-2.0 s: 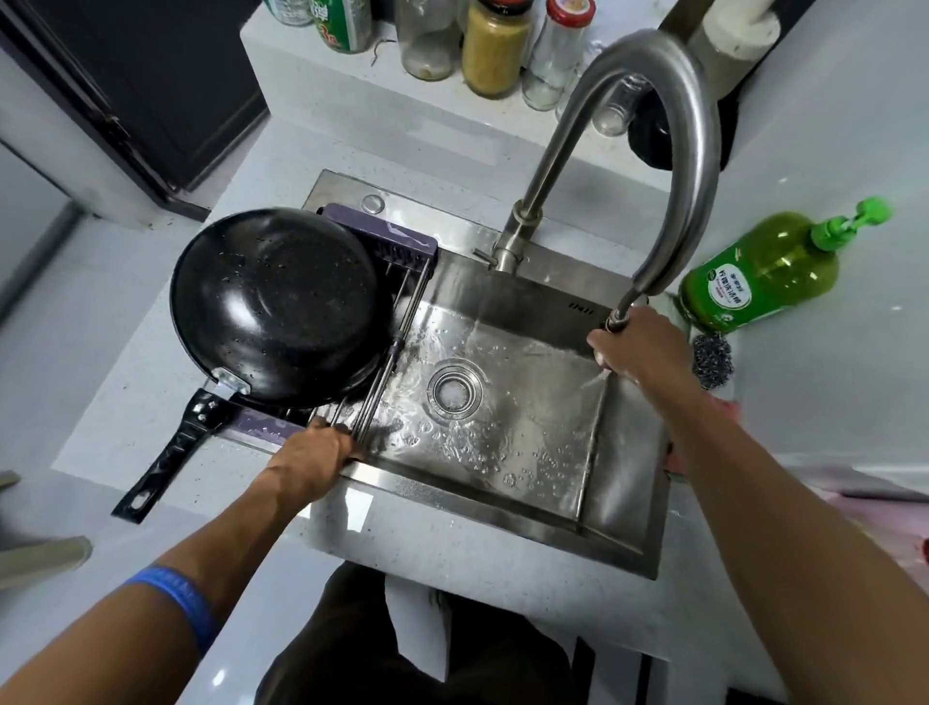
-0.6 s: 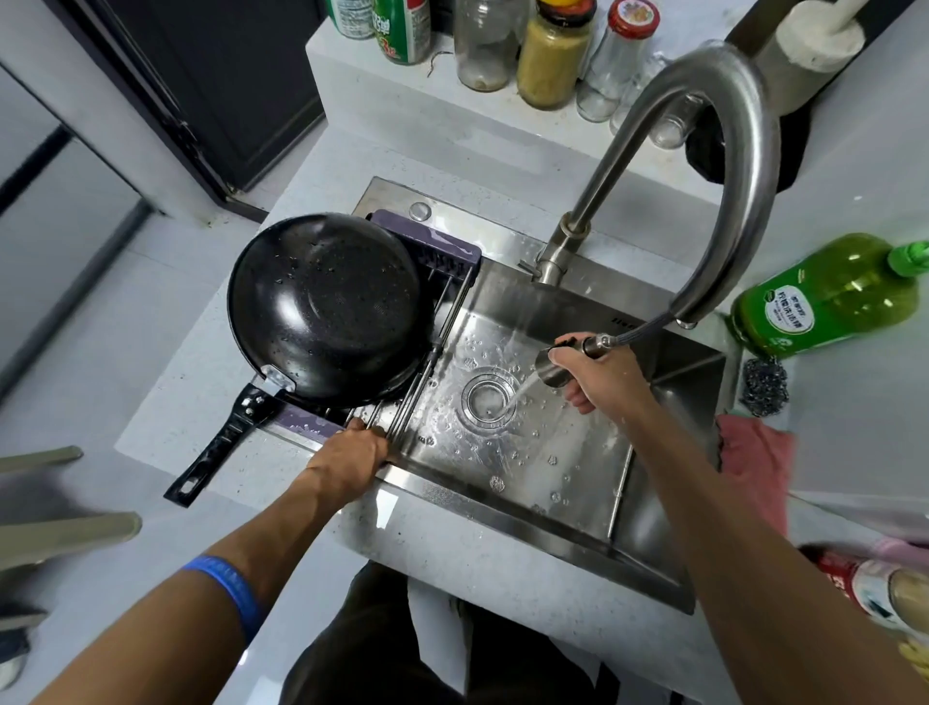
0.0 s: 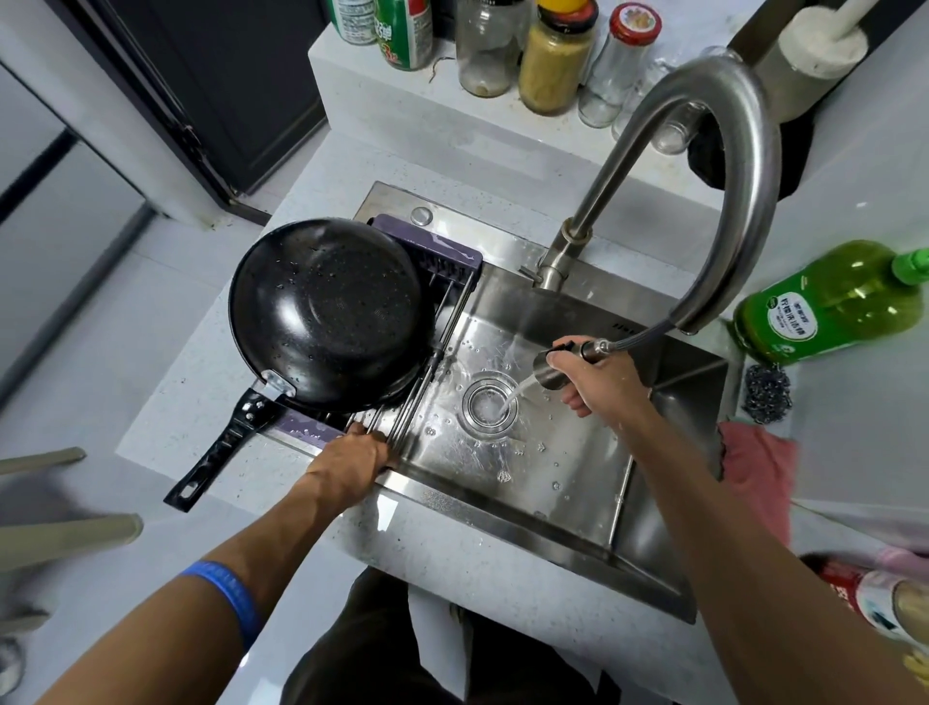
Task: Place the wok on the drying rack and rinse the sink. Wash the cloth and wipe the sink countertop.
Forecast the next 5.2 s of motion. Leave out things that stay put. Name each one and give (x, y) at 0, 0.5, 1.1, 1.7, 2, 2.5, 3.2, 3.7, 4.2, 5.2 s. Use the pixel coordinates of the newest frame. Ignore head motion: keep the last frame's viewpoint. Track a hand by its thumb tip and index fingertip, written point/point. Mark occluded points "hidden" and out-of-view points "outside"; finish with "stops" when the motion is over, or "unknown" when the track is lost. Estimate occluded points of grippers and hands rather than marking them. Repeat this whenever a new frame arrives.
steel faucet spray head: (562, 365) (560, 366) (571, 365) (491, 360) (500, 344) (511, 319) (633, 338) (639, 394) (580, 403) (614, 350)
curved steel faucet spout: (733, 99) (733, 99) (733, 99) (702, 96) (704, 97) (713, 94) (716, 96) (752, 96) (747, 102) (723, 99)
right hand: (552, 360)/(553, 373) (549, 360)/(545, 362) (555, 360)/(552, 356) (483, 357)/(480, 365) (500, 339)/(498, 325) (503, 318)/(510, 294) (617, 342)/(621, 349) (613, 389)/(636, 402) (563, 393)/(577, 413) (594, 340)/(607, 366)

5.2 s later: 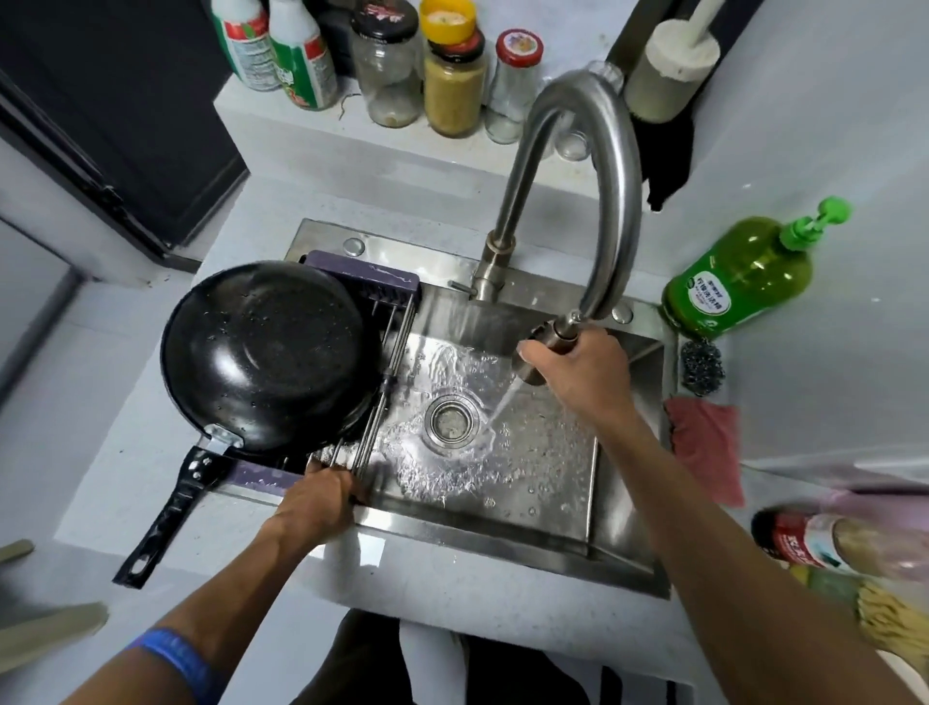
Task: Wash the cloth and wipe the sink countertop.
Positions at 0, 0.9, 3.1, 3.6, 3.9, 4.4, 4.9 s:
steel faucet spray head: (544, 350) (577, 357) stops
curved steel faucet spout: (598, 109) (582, 125) stops
pink and green cloth: (705, 448) (582, 435) (553, 413) (535, 423) (523, 429) (503, 440) (453, 417)
left hand: (346, 501)/(358, 498) (513, 454)/(525, 459) (533, 415)/(540, 408) unknown
right hand: (524, 343)/(539, 367) (588, 433)/(584, 432) (548, 399)/(529, 400) unknown

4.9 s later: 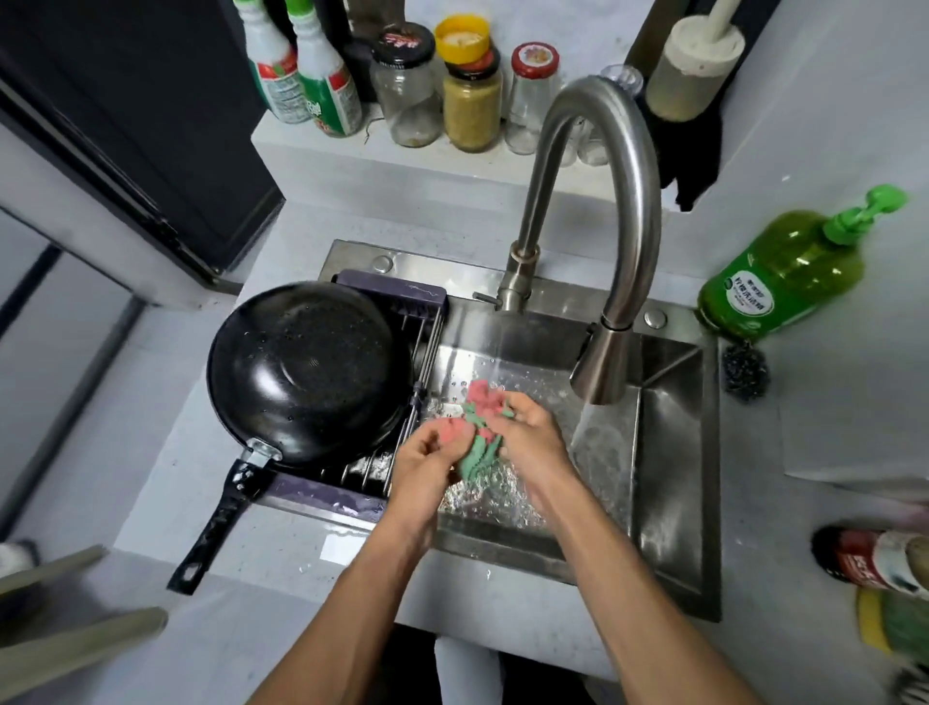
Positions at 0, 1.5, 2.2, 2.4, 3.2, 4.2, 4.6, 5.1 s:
pink and green cloth: (476, 429) (623, 685) (682, 638) (755, 655) (500, 583) (312, 547) (294, 546) (265, 544)
left hand: (470, 433)/(473, 423) (573, 690)/(573, 682) (541, 683)/(558, 687) (561, 648)/(565, 664) (349, 590)/(349, 596) (205, 560)/(200, 539) (207, 566)/(198, 557) (206, 601)/(233, 582)
right hand: (482, 409)/(475, 401) (705, 677)/(713, 659) (658, 626)/(684, 587) (733, 642)/(773, 621) (462, 583)/(492, 535) (291, 589)/(329, 527) (293, 579)/(308, 536) (229, 543)/(225, 543)

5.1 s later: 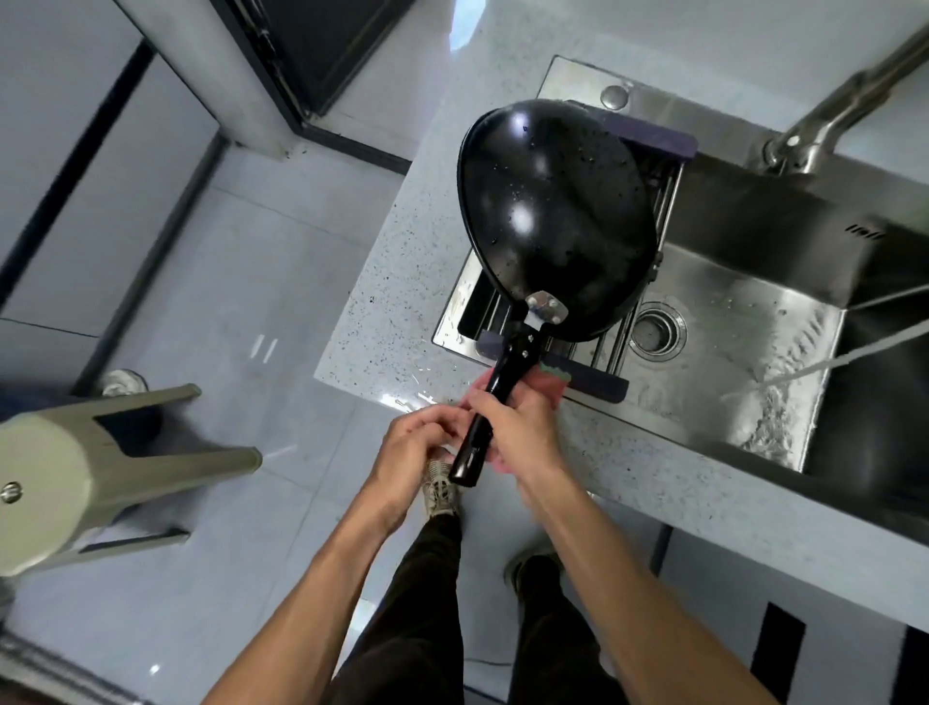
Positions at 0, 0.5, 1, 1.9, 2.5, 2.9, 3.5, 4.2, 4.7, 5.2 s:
pink and green cloth: (515, 400) (433, 381) (418, 333) (765, 296) (779, 345) (750, 319) (522, 325) (419, 325) (414, 215) (466, 100)
left hand: (453, 448)/(478, 433) (451, 399)/(432, 374) (449, 340)/(426, 317) (773, 328)/(800, 325) (725, 374)/(766, 355) (755, 307)/(738, 276) (471, 278)/(452, 290) (324, 282)/(329, 270) (342, 228)/(353, 214) (426, 173)/(442, 148)
right hand: (472, 392)/(468, 391) (477, 405)/(477, 417) (473, 393)/(491, 414) (734, 288)/(748, 273) (778, 310)/(784, 321) (790, 250)/(696, 279) (533, 315)/(528, 318) (361, 359)/(374, 310) (368, 246)/(393, 203) (431, 114)/(432, 111)

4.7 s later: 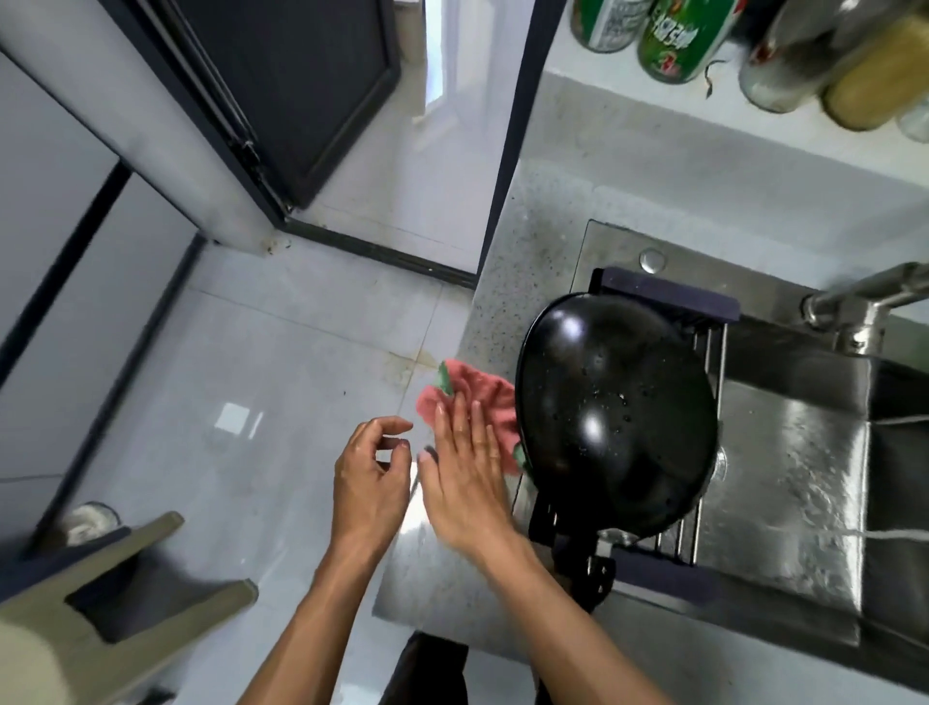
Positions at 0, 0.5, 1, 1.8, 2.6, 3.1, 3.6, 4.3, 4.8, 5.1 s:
black wok: (615, 414) (615, 414) (615, 414) (615, 414) (615, 414) (615, 414) (615, 414) (594, 401) (608, 397) (608, 397)
pink and green cloth: (472, 411) (508, 273) (553, 182) (673, 216) (770, 400) (734, 565) (745, 556) (713, 550) outside outside
left hand: (399, 441)/(412, 427) (482, 365)/(493, 331) (507, 300)/(519, 254) (512, 331)/(526, 253) (657, 317)/(663, 296) (685, 633)/(692, 589) (683, 581)/(662, 545) (598, 559)/(556, 536) outside outside
right hand: (426, 452)/(446, 398) (475, 292)/(470, 278) (546, 215)/(549, 178) (652, 237)/(671, 212) (821, 403)/(807, 387) (731, 541)/(732, 543) (767, 531)/(773, 522) (726, 519)/(706, 507) outside outside

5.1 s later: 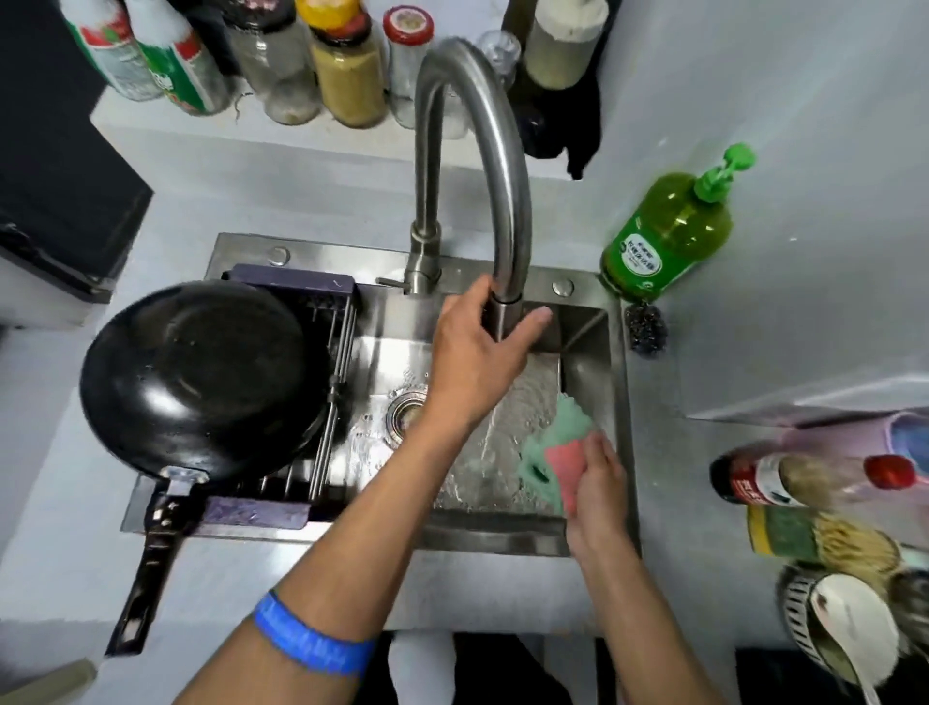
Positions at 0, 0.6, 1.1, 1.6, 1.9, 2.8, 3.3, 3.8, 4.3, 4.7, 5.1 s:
steel faucet spray head: (502, 323) (323, 332) (323, 332) (323, 332) (323, 332) (323, 332) (323, 332) (323, 332) hidden hidden hidden
curved steel faucet spout: (479, 84) (454, 107) stops
pink and green cloth: (557, 456) (495, 335) (448, 259) (454, 243) (488, 249) (566, 271) (566, 271) (565, 270) (607, 270) (642, 292) (652, 322)
steel wool scrubber: (644, 329) (644, 329) (644, 329) (644, 329) (644, 329) (670, 349) (693, 345) stops
green dish soap pump bottle: (665, 237) (665, 237) (665, 237) (665, 237) (665, 237) (665, 237) (663, 243) (627, 199) (575, 209) (632, 229) (671, 245)
left hand: (547, 319)/(519, 301) (423, 372)/(399, 362) (453, 336)/(453, 315) (463, 349)/(468, 331) (465, 357)/(475, 340) (540, 372)/(552, 359) (726, 204)/(718, 162) (684, 114)/(681, 118) (634, 122)/(629, 126) (676, 153)/(676, 160) (744, 176)/(724, 153)
right hand: (587, 424)/(576, 416) (508, 319)/(504, 284) (459, 288)/(441, 250) (443, 278)/(439, 251) (457, 276)/(467, 238) (648, 355)/(652, 342) (670, 283)/(705, 253) (588, 312)/(575, 273) (582, 289)/(614, 256) (621, 302)/(651, 278) (649, 333)/(642, 328)

